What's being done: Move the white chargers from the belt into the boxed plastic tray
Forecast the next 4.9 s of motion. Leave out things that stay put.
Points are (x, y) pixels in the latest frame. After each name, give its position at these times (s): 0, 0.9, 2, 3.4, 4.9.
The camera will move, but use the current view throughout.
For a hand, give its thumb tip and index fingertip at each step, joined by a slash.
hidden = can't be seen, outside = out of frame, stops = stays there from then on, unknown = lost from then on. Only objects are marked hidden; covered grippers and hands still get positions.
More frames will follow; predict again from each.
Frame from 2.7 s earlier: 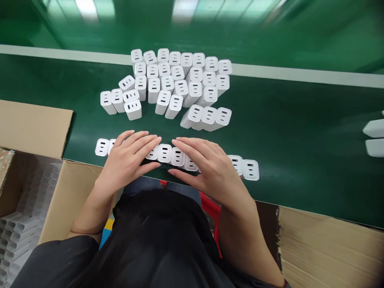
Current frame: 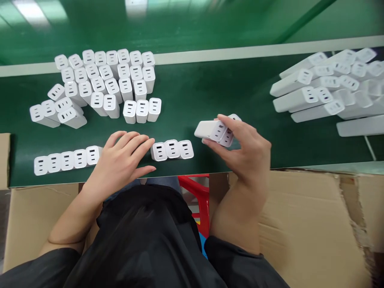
bunch of four white chargers: (61, 162) (61, 162) (61, 162) (71, 163) (71, 164)
small bunch of white chargers: (218, 131) (207, 133) (227, 107) hidden hidden
left hand: (152, 163)/(152, 141) (187, 151)/(182, 131) (127, 191)/(113, 148) (80, 167)/(71, 149) (96, 169)/(87, 144)
right hand: (206, 138)/(218, 117) (198, 137)/(202, 118) (212, 109)/(214, 91) (111, 166)/(99, 147) (120, 142)/(116, 118)

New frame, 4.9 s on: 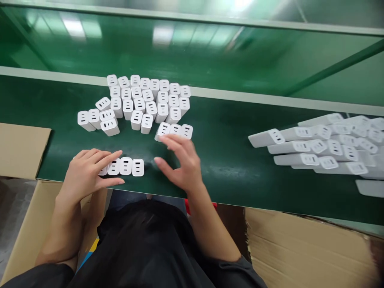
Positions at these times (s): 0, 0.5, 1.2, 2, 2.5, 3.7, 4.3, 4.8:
bunch of four white chargers: (103, 167) (92, 166) (114, 168) (6, 279) (7, 275) outside outside outside
pair of white chargers: (132, 166) (132, 166) (137, 165) (142, 160) stops
trio of white chargers: (175, 131) (175, 139) (183, 140) stops
left hand: (122, 177)/(120, 151) (139, 176)/(138, 153) (121, 174)/(120, 154) outside/(14, 228) outside outside outside outside
right hand: (156, 157)/(156, 135) (172, 146)/(165, 135) (134, 174)/(125, 164) (25, 271)/outside (20, 258)/(5, 282) outside/(7, 282) outside outside

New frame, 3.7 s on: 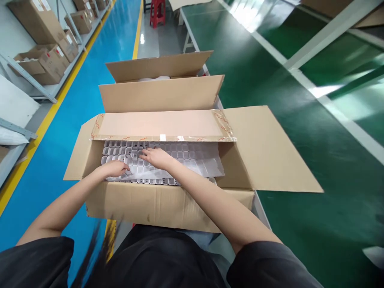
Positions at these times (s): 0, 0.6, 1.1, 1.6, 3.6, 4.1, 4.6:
bunch of four white chargers: (139, 157) (128, 164) (108, 166) (116, 169) hidden hidden hidden
pair of white chargers: outside outside outside outside outside outside (261, 231)
left hand: (123, 168)/(128, 169) (103, 177)/(107, 181) (96, 175)/(102, 180) (109, 178)/(108, 182) unknown
right hand: (148, 157)/(142, 158) (134, 166)/(136, 168) (104, 169)/(107, 170) (140, 173)/(139, 175) (149, 169)/(137, 175) outside (352, 268)/(272, 208)

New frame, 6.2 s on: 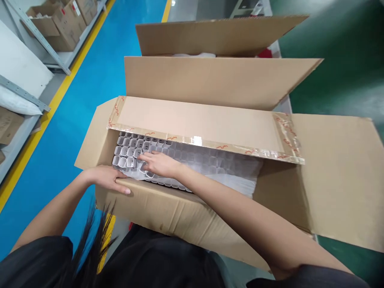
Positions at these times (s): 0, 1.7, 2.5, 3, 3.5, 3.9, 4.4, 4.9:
pair of white chargers: (146, 166) (140, 157) hidden hidden hidden hidden hidden hidden
right hand: (146, 167)/(148, 169) (146, 161)/(138, 163) (216, 181)/(206, 178) unknown

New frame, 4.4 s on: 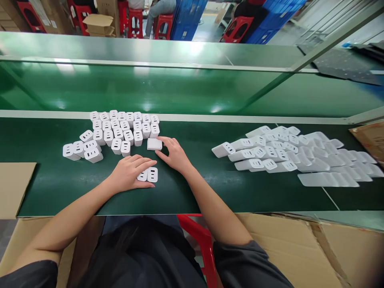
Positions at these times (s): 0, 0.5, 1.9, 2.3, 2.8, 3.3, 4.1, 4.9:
trio of white chargers: (143, 174) (141, 172) (132, 177) stops
white charger: (155, 144) (161, 171) (140, 184) stops
pair of white chargers: (121, 146) (121, 146) (114, 160) (108, 165) (106, 176) (102, 179) (102, 179) hidden
white charger: (94, 155) (94, 155) (94, 155) (95, 155) (93, 164) (90, 168) (99, 178) hidden
white charger: (91, 146) (91, 146) (91, 146) (91, 146) (91, 146) (87, 159) (87, 180) (90, 179)
pair of white chargers: (74, 150) (74, 150) (74, 150) (74, 150) (74, 150) (74, 150) (73, 155) (64, 184)
left hand: (155, 185)/(155, 163) (151, 180)/(151, 163) (100, 166)/(110, 166) (87, 165)/(91, 155) (92, 171)/(89, 165) (90, 173)/(86, 167) (78, 158)/(64, 147) (58, 189)/(70, 171)
right hand: (159, 151)/(158, 140) (162, 178)/(159, 160) (122, 160)/(116, 157) (113, 170)/(103, 166) (103, 169)/(99, 165) (93, 166)/(91, 163) (82, 153)/(73, 153) (90, 184)/(79, 178)

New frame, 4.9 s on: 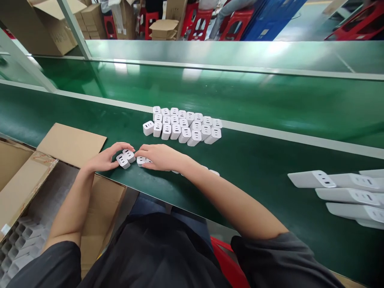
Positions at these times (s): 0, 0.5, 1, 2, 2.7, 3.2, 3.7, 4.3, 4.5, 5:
trio of white chargers: (192, 170) (192, 170) hidden hidden hidden (208, 178) stops
white charger: (214, 173) (214, 173) (214, 173) (214, 173) (214, 173) (214, 173) (214, 173) (252, 184) (257, 185) (267, 184)
white charger: (143, 161) (151, 160) (162, 160) (159, 168) (159, 168) (159, 168) (159, 168) hidden hidden hidden
pair of white chargers: (125, 158) (137, 158) (149, 160) (145, 166) stops
left hand: (122, 160)/(132, 149) (140, 167)/(137, 144) (151, 170)/(151, 150) (151, 182)/(143, 150) (147, 179)/(144, 155) (147, 178)/(145, 155) (152, 178)/(153, 171) (188, 183)/(194, 168) (200, 185)/(204, 166) (201, 186)/(204, 167)
right hand: (144, 165)/(136, 157) (146, 168)/(144, 148) (161, 171)/(163, 151) (177, 183)/(180, 159) (184, 176)/(184, 161) (187, 176)/(186, 161) (261, 182)/(260, 171) (227, 192)/(230, 173) (221, 193)/(227, 172) (222, 190)/(225, 174)

